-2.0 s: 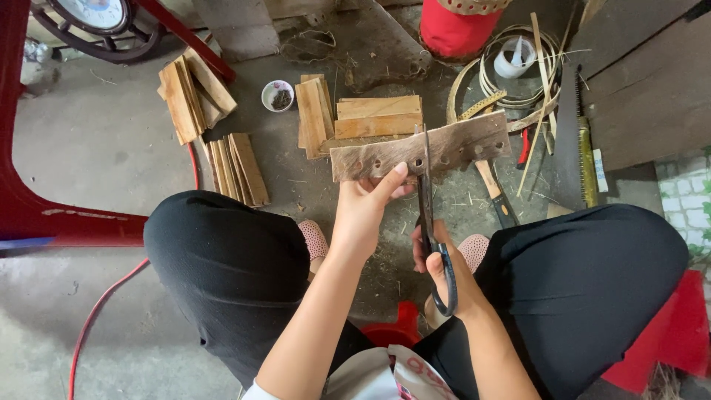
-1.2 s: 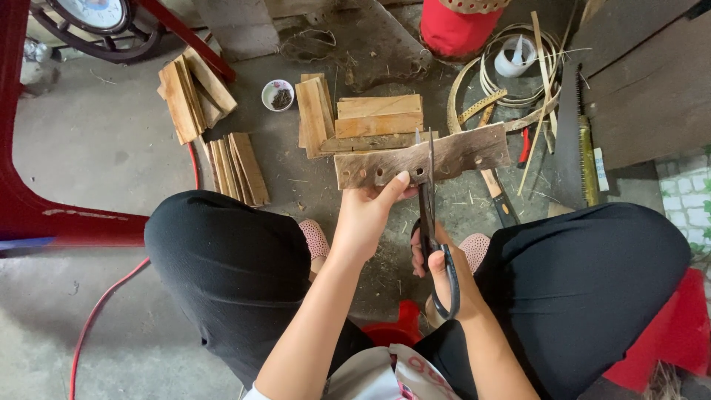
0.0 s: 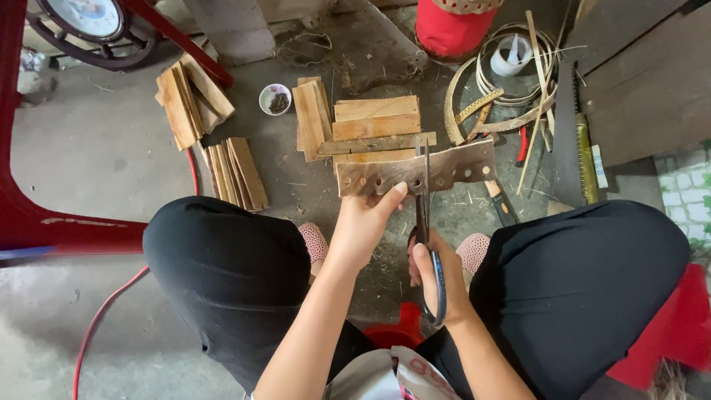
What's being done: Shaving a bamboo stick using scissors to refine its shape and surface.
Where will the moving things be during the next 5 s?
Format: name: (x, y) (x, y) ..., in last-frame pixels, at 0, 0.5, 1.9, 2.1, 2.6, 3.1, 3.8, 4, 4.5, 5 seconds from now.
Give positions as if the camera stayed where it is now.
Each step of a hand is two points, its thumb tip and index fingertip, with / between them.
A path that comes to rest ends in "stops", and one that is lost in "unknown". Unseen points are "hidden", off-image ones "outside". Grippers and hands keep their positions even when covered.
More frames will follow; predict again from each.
large black-handled scissors: (424, 236) (420, 233) (410, 222) (410, 221) (395, 187) (392, 194) (424, 218) (422, 231) (401, 237) (417, 224)
brown perforated hide strip: (412, 171) (407, 179) (396, 183) (399, 184) (384, 155) (382, 164) (341, 149) (339, 144) (352, 182) (367, 174)
left hand: (401, 191)/(390, 179) (398, 194)/(388, 186) (395, 192)/(392, 189) (393, 192)/(392, 191) (374, 162)/(372, 171) (373, 174)/(373, 177) (354, 169)/(355, 155) (354, 174)/(357, 161) (374, 185)/(377, 183) (360, 189)/(356, 165)
right hand: (420, 243)/(407, 260) (419, 241)/(406, 258) (411, 226)/(400, 258) (410, 225)/(403, 262) (390, 190)/(388, 224) (381, 194)/(387, 224) (398, 241)/(418, 239) (423, 259)/(410, 263) (406, 258)/(381, 252) (426, 251)/(401, 254)

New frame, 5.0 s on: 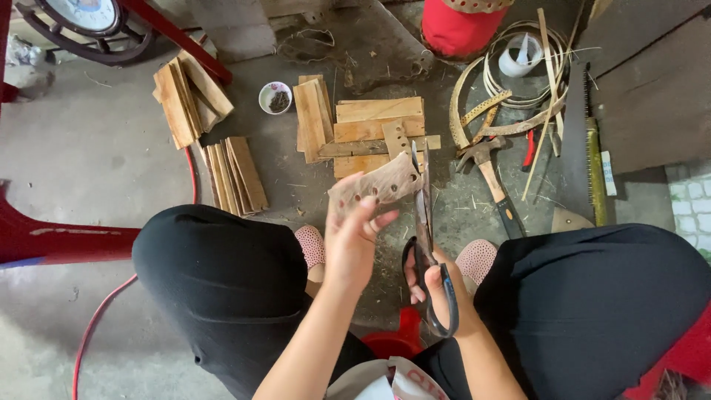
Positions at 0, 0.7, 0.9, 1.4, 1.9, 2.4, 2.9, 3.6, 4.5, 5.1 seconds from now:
large black-handled scissors: (425, 239) (419, 249) (446, 236) (423, 251) (431, 252) (423, 253) (423, 255) (424, 259) stops
brown perforated hide strip: (374, 186) (375, 208) (372, 210) (405, 221) (414, 224) (405, 215) (405, 217) (403, 219) stops
left hand: (367, 202)/(362, 176) (372, 201)/(376, 197) (368, 200)/(373, 200) (397, 209)/(400, 212) (407, 214)/(405, 215) (398, 207)/(398, 209) (399, 209)/(399, 208) (398, 210)/(394, 208) (407, 217)/(400, 216) (403, 223)/(396, 221)
right hand: (435, 270)/(407, 267) (415, 272)/(415, 268) (446, 254)/(421, 265) (432, 269)/(395, 248) (435, 272)/(404, 247) (428, 273)/(395, 251) (427, 278)/(397, 251) (426, 280)/(408, 273) (430, 279)/(409, 279) (433, 285)/(407, 272)

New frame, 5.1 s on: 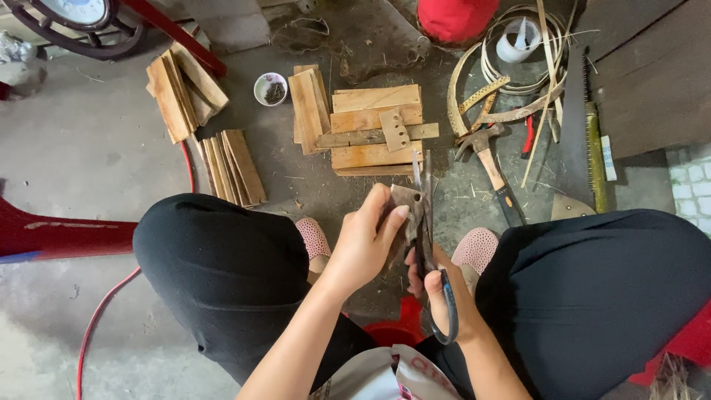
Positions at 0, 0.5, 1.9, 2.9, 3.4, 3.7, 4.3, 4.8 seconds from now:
large black-handled scissors: (428, 251) (432, 255) (432, 264) (462, 232) (484, 207) (482, 208) (453, 203) (483, 206)
brown perforated hide strip: (404, 214) (403, 218) (390, 233) (370, 199) (401, 227) (414, 235) (401, 229) (412, 239)
left hand: (403, 214)/(395, 211) (402, 217)/(390, 214) (390, 228)/(381, 229) (371, 196)/(365, 185) (407, 218)/(403, 199) (408, 225)/(412, 216) (402, 215)/(397, 217) (396, 221)/(404, 216)
right hand: (433, 275)/(408, 263) (441, 280)/(414, 272) (439, 289)/(426, 297) (438, 254)/(435, 265) (425, 231)/(444, 231) (429, 233)/(442, 231) (412, 241)/(428, 236) (435, 239)/(445, 235)

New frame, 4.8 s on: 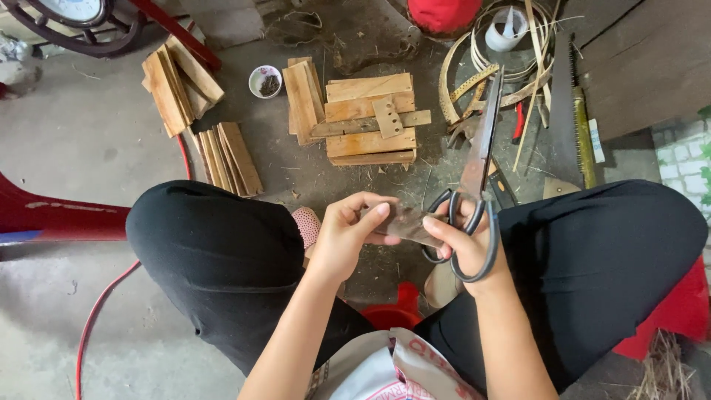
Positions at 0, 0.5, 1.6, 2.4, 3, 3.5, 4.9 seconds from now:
large black-handled scissors: (472, 189) (473, 183) (412, 218) (422, 222) (424, 219) (420, 228) (412, 238)
brown perforated hide strip: (403, 223) (393, 204) (357, 158) (371, 162) (380, 166) (375, 170) (365, 174)
left hand: (387, 206)/(395, 201) (412, 217)/(412, 214) (387, 166)/(375, 167) (400, 174)/(390, 170) (405, 186)/(393, 182) (401, 189)/(391, 181) (386, 199)/(381, 190)
right hand: (426, 223)/(436, 219) (426, 213)/(434, 213) (422, 247)/(396, 240) (433, 246)/(406, 252) (427, 228)/(404, 243) (425, 238)/(402, 250) (409, 246)/(406, 264)

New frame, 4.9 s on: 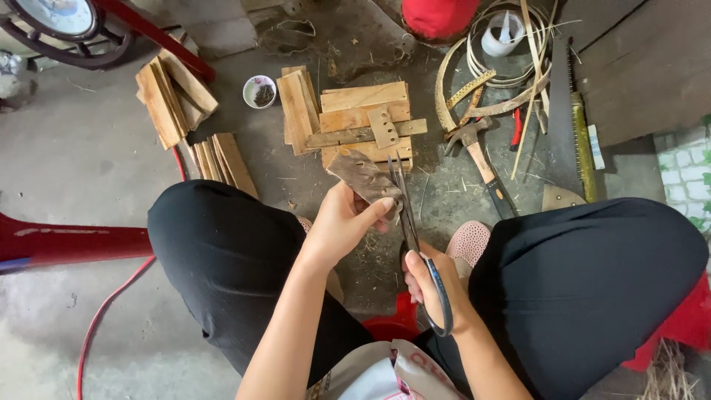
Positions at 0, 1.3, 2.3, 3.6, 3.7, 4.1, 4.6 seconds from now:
large black-handled scissors: (413, 244) (406, 243) (405, 246) (399, 240) stops
brown perforated hide strip: (366, 181) (354, 185) (355, 189) (344, 183) (348, 183) (348, 188) (351, 189)
left hand: (387, 206)/(382, 197) (375, 204)/(371, 199) (371, 211)/(367, 207) (369, 192)/(370, 187) (373, 193)/(377, 191) (378, 195)/(378, 189) (379, 196)/(378, 190)
right hand: (410, 254)/(407, 271) (407, 256)/(404, 276) (405, 256)/(399, 275) (408, 254)/(385, 267) (410, 254)/(385, 265) (410, 255)/(387, 265) (405, 251)/(394, 270)

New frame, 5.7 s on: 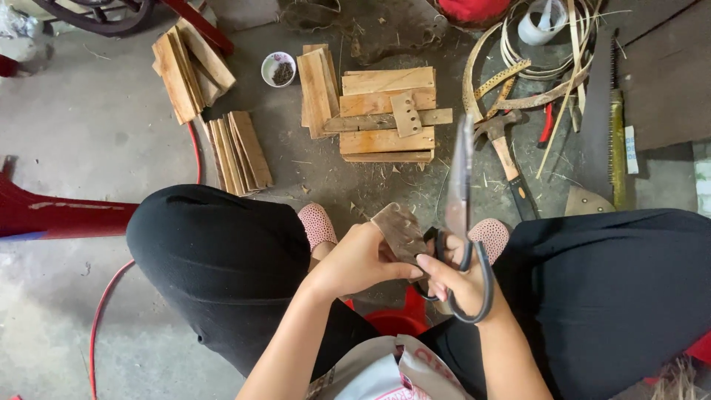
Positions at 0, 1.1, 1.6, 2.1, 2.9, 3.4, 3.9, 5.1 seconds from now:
large black-handled scissors: (457, 228) (480, 215) (499, 213) (510, 224) (515, 213) (513, 215) (514, 213) (455, 218)
brown perforated hide strip: (402, 234) (405, 218) (423, 239) (425, 243) (438, 236) (447, 242) (430, 231) (370, 154)
left hand: (413, 276)/(411, 242) (389, 205)/(378, 205) (419, 231)/(413, 227) (418, 225)/(416, 231) (427, 238)/(422, 228) (428, 244)/(435, 239) (410, 229)/(411, 227) (371, 177)/(361, 176)
right hand: (422, 258)/(427, 263) (437, 236)/(439, 241) (440, 233)/(450, 233) (433, 241)/(451, 240) (449, 225)/(465, 235) (451, 226)/(465, 235) (446, 226)/(461, 235) (413, 247)/(428, 250)

